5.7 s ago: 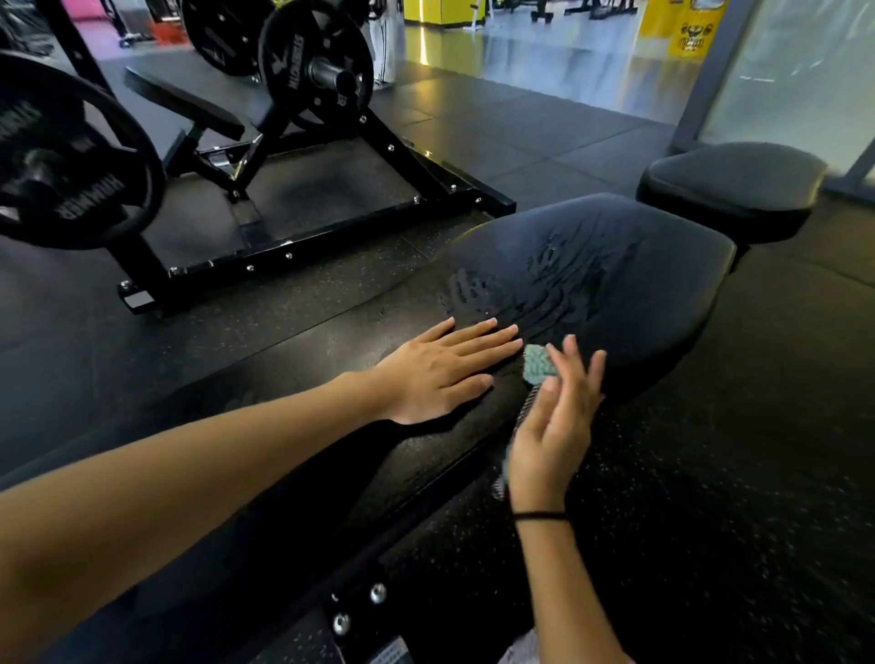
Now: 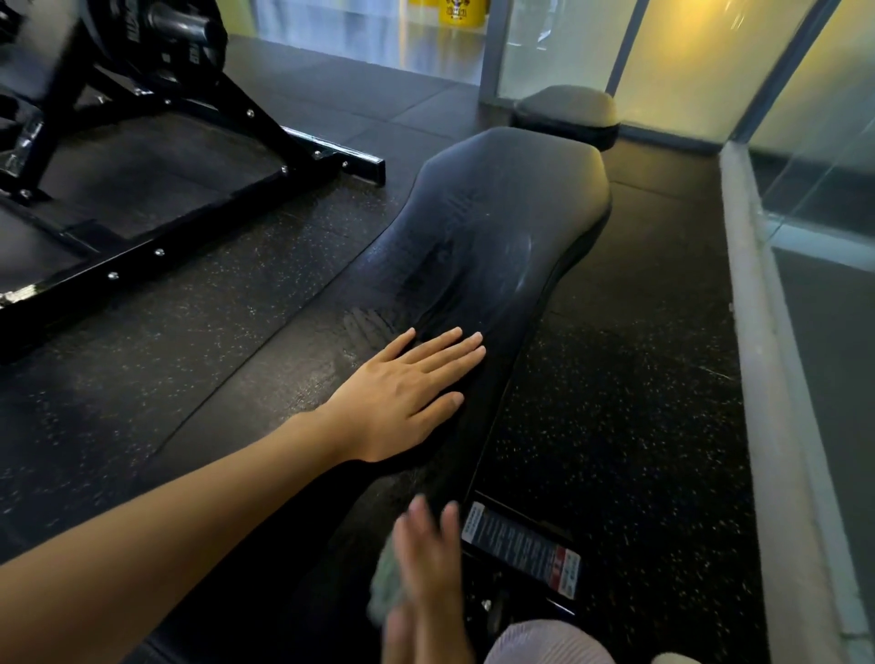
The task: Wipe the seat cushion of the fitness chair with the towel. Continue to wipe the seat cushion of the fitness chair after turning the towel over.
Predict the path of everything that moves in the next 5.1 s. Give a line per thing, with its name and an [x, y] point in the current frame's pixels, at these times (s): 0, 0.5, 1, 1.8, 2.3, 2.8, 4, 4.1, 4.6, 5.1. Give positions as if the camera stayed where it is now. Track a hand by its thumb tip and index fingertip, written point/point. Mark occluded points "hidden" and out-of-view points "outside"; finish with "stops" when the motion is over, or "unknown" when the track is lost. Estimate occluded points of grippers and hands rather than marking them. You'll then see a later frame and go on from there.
green towel: hidden [500, 384] [469, 435] [97, 626] outside [63, 576] outside outside [72, 574] [127, 633]
left hand: [461, 392]/[487, 342] [462, 391]/[486, 342] [448, 338]/[474, 348] [146, 570]/[107, 580] outside [97, 616]/[85, 560] outside outside [74, 585]/[82, 542] [117, 608]/[133, 591]

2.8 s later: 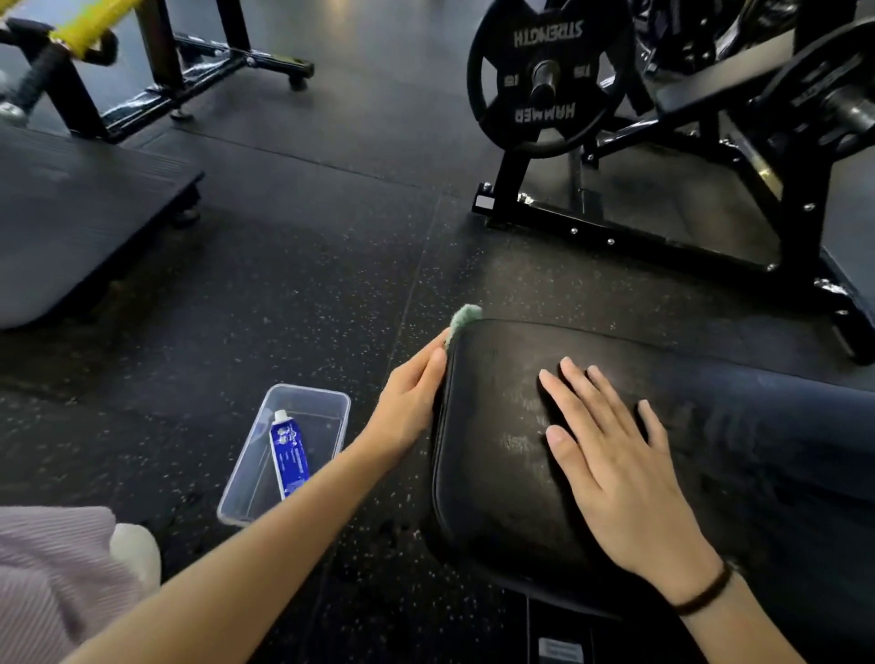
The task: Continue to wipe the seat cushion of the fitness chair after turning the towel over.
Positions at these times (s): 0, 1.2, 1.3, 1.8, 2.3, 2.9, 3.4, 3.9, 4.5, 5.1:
green towel: [463, 320] [423, 469] [443, 431] [466, 324] [437, 372] [431, 392] [515, 315] [639, 338] [622, 334] [585, 316]
left hand: [449, 350]/[473, 325] [418, 513]/[432, 482] [444, 454]/[449, 417] [469, 327]/[477, 318] [457, 357]/[451, 363] [435, 418]/[465, 412] [513, 306]/[511, 339] [640, 338]/[642, 371] [631, 332]/[631, 350] [594, 325]/[584, 350]
right hand: [560, 427]/[545, 368] [568, 427]/[548, 370] [568, 423]/[547, 373] [570, 424]/[547, 373] [570, 420]/[548, 369] [571, 436]/[550, 362] [605, 400]/[588, 342] [591, 396]/[583, 343] [584, 403]/[593, 347] [596, 397]/[600, 343]

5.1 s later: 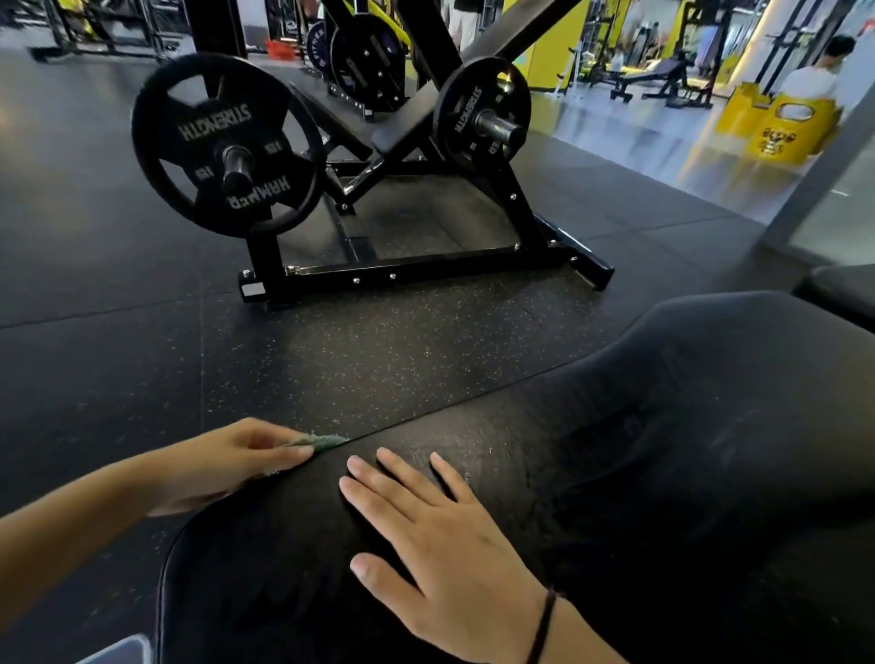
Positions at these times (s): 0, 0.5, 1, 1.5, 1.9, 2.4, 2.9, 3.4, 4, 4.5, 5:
green towel: [320, 444] [289, 434] [256, 424] [331, 498] [395, 460] [461, 427] [529, 387] [478, 419] [618, 358] [598, 372] [629, 347]
left hand: [328, 453]/[340, 476] [448, 400]/[458, 404] [296, 334]/[313, 331] [342, 439]/[361, 403] [413, 443]/[367, 464] [457, 410]/[439, 424] [530, 395]/[508, 405] [493, 417]/[447, 433] [613, 354]/[584, 379] [613, 368]/[581, 366] [646, 347]/[622, 348]
right hand: [353, 550]/[342, 470] [353, 546]/[340, 471] [349, 546]/[334, 472] [349, 550]/[335, 480] [461, 506]/[446, 441] [497, 502]/[484, 431] [499, 499]/[484, 426] [571, 480]/[529, 424] [656, 411]/[617, 378] [665, 412]/[636, 405] [654, 438]/[648, 404]

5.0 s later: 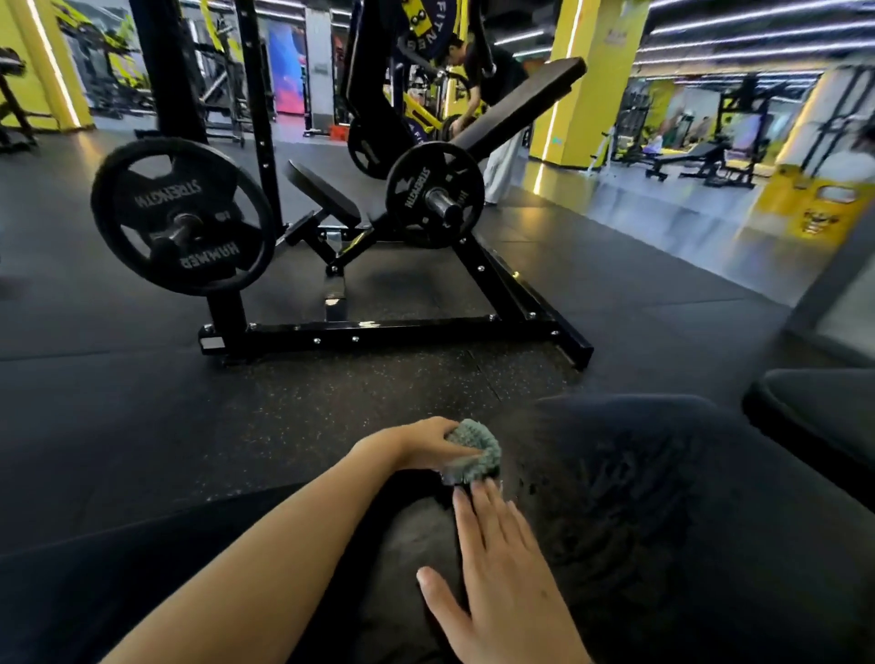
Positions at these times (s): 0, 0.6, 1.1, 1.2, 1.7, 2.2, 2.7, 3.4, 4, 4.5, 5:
green towel: [472, 452] [431, 465] [538, 424] [546, 417] [598, 405] [593, 401] [650, 402] [698, 405] [657, 398] [728, 413] [656, 403]
left hand: [481, 456]/[472, 451] [434, 458]/[402, 484] [534, 407]/[502, 436] [541, 401]/[511, 428] [602, 394]/[567, 414] [617, 399]/[591, 412] [663, 394]/[628, 400] [713, 399]/[683, 409] [661, 392]/[636, 400] [742, 403]/[697, 408] [659, 395]/[625, 406]
right hand: [421, 584]/[466, 529] [420, 559]/[445, 473] [510, 523]/[495, 486] [584, 474]/[554, 452] [620, 468]/[589, 426] [609, 468]/[587, 434] [624, 467]/[592, 421] [738, 465]/[702, 423] [742, 467]/[704, 427] [748, 466]/[704, 426] [751, 468]/[699, 427]

